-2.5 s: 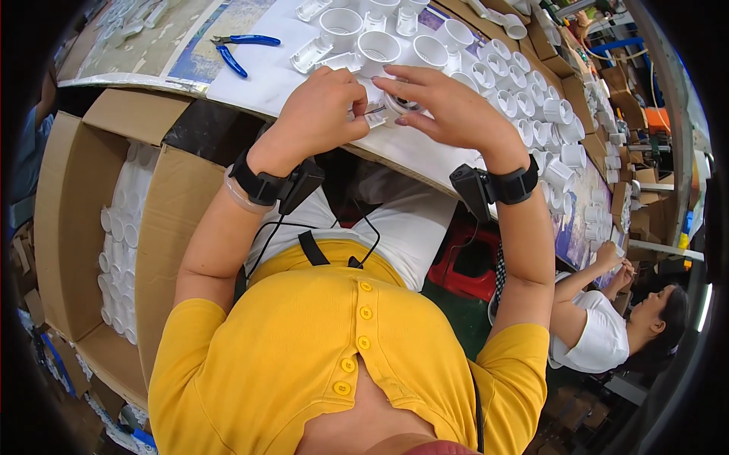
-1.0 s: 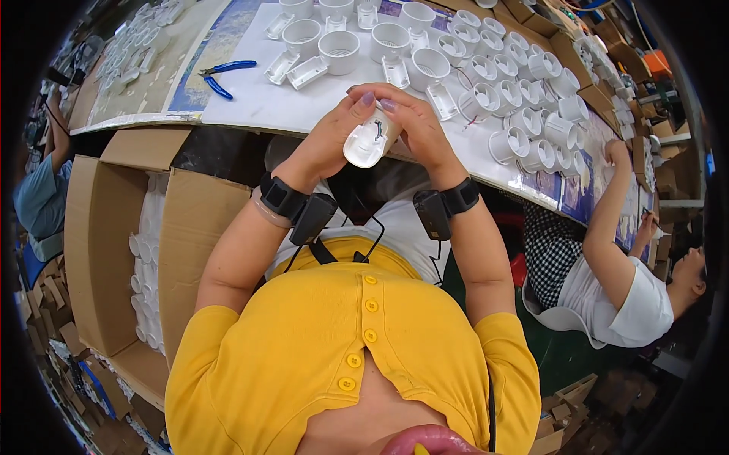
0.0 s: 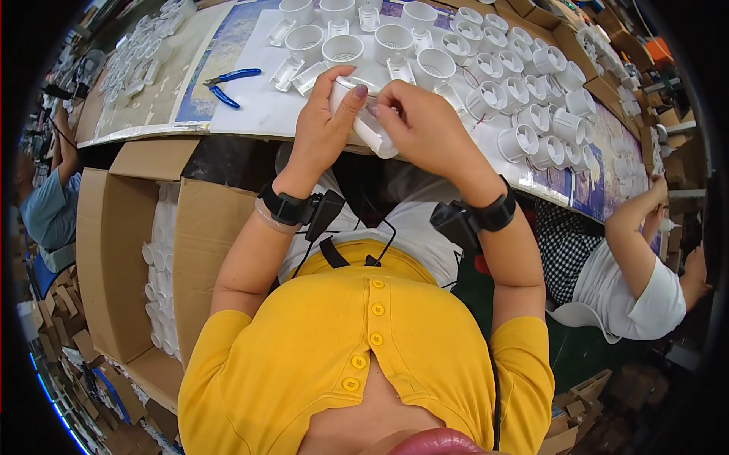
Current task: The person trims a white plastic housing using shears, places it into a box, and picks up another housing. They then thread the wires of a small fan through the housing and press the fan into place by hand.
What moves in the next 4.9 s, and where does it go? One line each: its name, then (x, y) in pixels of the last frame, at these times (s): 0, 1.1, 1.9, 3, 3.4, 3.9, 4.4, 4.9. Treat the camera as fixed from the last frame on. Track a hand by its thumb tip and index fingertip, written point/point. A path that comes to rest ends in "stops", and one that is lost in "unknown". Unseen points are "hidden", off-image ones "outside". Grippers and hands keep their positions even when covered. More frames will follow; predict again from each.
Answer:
white plastic housing with fan: (360, 111) (362, 119) (369, 128) (361, 133) (352, 120) (357, 124) (382, 114) (363, 108)
left hand: (363, 90)/(351, 73) (380, 145)/(362, 90) (382, 151)/(372, 95) (381, 159)/(366, 107) (375, 131)/(356, 86) (385, 130)/(365, 92) (339, 87)/(353, 63) (328, 82)/(343, 73)
right hand: (381, 110)/(383, 107) (391, 99)/(389, 106) (389, 101)/(382, 98) (385, 103)/(379, 93) (389, 118)/(375, 94) (400, 110)/(385, 92) (408, 85)/(380, 73) (337, 145)/(358, 75)

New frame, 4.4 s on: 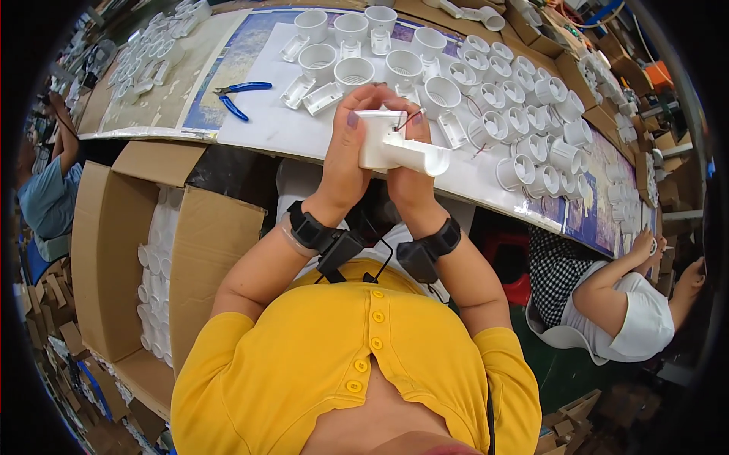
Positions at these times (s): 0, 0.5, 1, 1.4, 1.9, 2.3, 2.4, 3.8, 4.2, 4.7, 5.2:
white plastic housing with fan: (390, 140) (371, 133) (386, 116) (372, 122) (358, 130) (363, 118) (369, 119) (189, 47) (184, 50) (190, 46) (190, 46)
left hand: (352, 112)/(365, 87) (341, 105)/(355, 97) (379, 134)/(365, 85) (380, 150)/(352, 78) (330, 115)/(347, 88) (351, 127)/(350, 97) (359, 132)/(351, 97) (192, 57)/(182, 46) (191, 60)/(178, 49) (306, 81)/(292, 67) (293, 89)/(290, 82)
right hand: (415, 114)/(390, 99) (345, 168)/(369, 101) (387, 147)/(395, 90) (375, 145)/(417, 74) (368, 134)/(376, 93) (366, 131)/(382, 96) (370, 131)/(386, 97) (398, 104)/(402, 64) (399, 136)/(390, 102) (632, 344)/(601, 346) (637, 404)/(639, 410)

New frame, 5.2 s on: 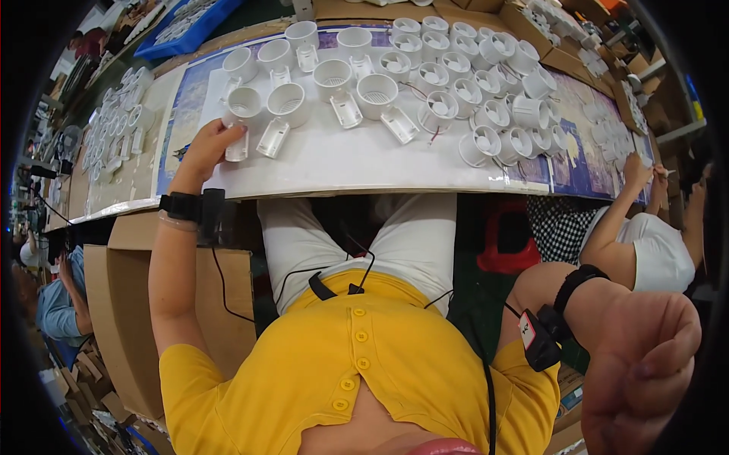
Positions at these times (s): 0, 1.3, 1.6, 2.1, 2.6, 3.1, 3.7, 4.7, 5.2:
white plastic housing with grille: (243, 109) (308, 144) (302, 141) (284, 133) (284, 141) (296, 129) (307, 136) (312, 139) (319, 139)
small white fan with wires: (394, 66) (400, 59) (421, 16) (368, 90) (375, 92) (352, 113) (353, 151) (345, 168) (340, 177)
left hand: (241, 132)/(239, 124) (326, 165)/(313, 128) (323, 160)/(311, 127) (311, 159)/(279, 115) (299, 159)/(261, 117) (313, 153)/(283, 115) (311, 156)/(306, 134) (315, 161)/(308, 128) (319, 158)/(311, 127)
right hand: (649, 393)/(649, 403) (404, 71)/(390, 41) (421, 36)/(429, 6) (374, 97)/(374, 80) (357, 106)/(391, 80) (333, 127)/(372, 101) (344, 167)/(365, 122) (336, 151)/(329, 145) (338, 152)/(335, 140)

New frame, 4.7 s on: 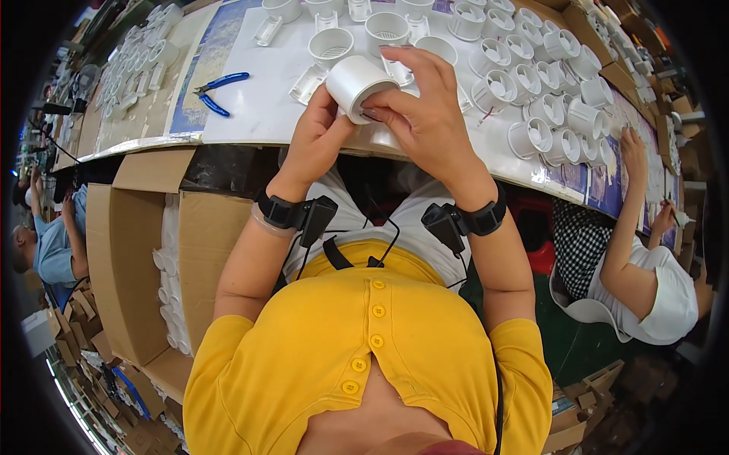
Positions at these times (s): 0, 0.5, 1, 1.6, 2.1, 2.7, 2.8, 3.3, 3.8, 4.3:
small white fan with wires: (387, 128) (381, 136) (381, 136) (381, 136) (381, 136) (381, 136) (381, 136) (381, 136) (381, 136) (417, 120)
right hand: (381, 108)/(375, 100) (383, 110)/(382, 96) (388, 105)/(385, 94) (383, 111)/(379, 103) (382, 116)/(370, 105) (381, 117)/(375, 103) (379, 116)/(374, 103) (377, 116)/(371, 104) (374, 107)/(369, 95) (399, 127)/(404, 93)

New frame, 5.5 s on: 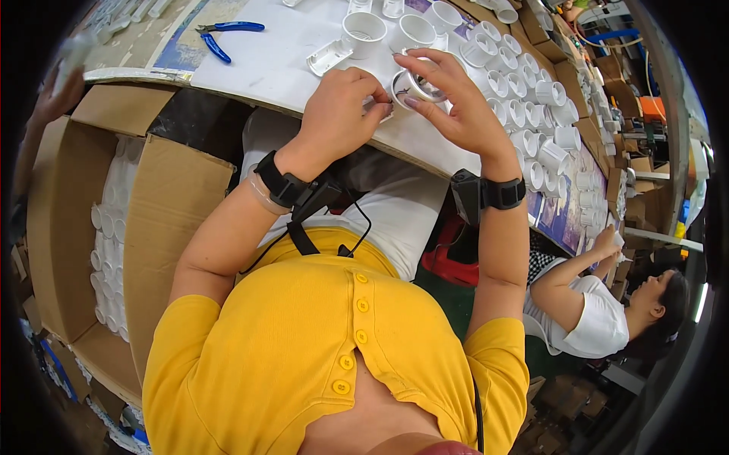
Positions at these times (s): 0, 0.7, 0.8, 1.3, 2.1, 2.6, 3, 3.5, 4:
white plastic housing with grille: (410, 91) (413, 90) (413, 91) (402, 106) (395, 97) (397, 101) (396, 100) (402, 94) (402, 94)
small white fan with wires: (421, 86) (420, 84) (421, 84) (407, 98) (402, 90) (405, 96) (404, 94) (406, 89) (406, 89)
white plastic housing with fan: hidden (180, 33) (180, 33) (180, 33) (176, 32) (189, 22) (297, 16) (283, 25) (282, 26)
left hand: (384, 108)/(378, 102) (385, 112)/(380, 108) (384, 113)/(380, 109) (374, 128)/(372, 125) (203, 37)/(145, 33) (212, 33)/(180, 12) (307, 40)/outside (289, 57)/outside (287, 60)/(255, 12)
right hand: (416, 100)/(401, 60) (416, 104)/(392, 69) (416, 104)/(392, 69) (403, 117)/(389, 72) (396, 115)/(383, 71) (396, 117)/(383, 75) (400, 123)/(386, 75) (565, 399)/(617, 399) (568, 395)/(609, 395)

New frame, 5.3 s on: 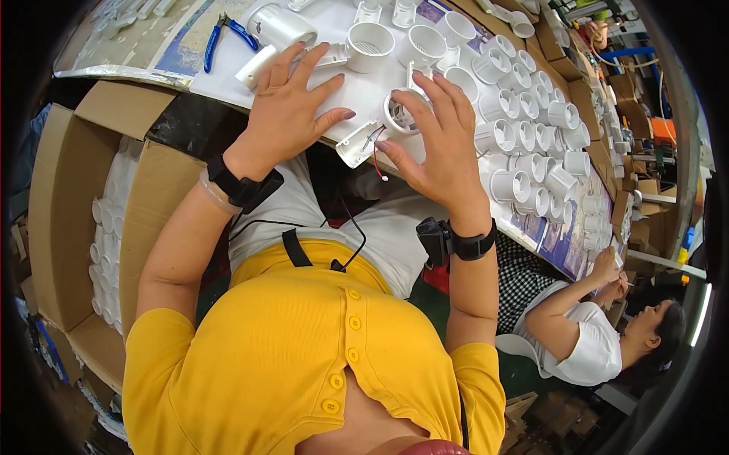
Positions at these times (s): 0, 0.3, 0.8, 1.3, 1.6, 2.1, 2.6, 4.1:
white plastic housing with grille: (400, 115) (399, 116) (405, 120) (389, 126) (389, 131) (388, 142) (378, 125) (375, 132)
small white fan with wires: (404, 110) (404, 111) (428, 109) hidden hidden hidden hidden hidden
left hand: (343, 115)/(339, 82) (322, 122)/(324, 95) (354, 68)/(384, 92) (378, 79)/(417, 107) (374, 84)/(412, 108) (381, 91)/(411, 112) (383, 87)/(394, 86) (381, 168)/(402, 121)
right hand: (390, 142)/(402, 97) (390, 138)/(404, 92) (412, 133)/(417, 84) (412, 104)/(391, 84) (409, 107)/(388, 93) (406, 110)/(382, 99) (425, 121)/(412, 111) (407, 98)/(400, 118)

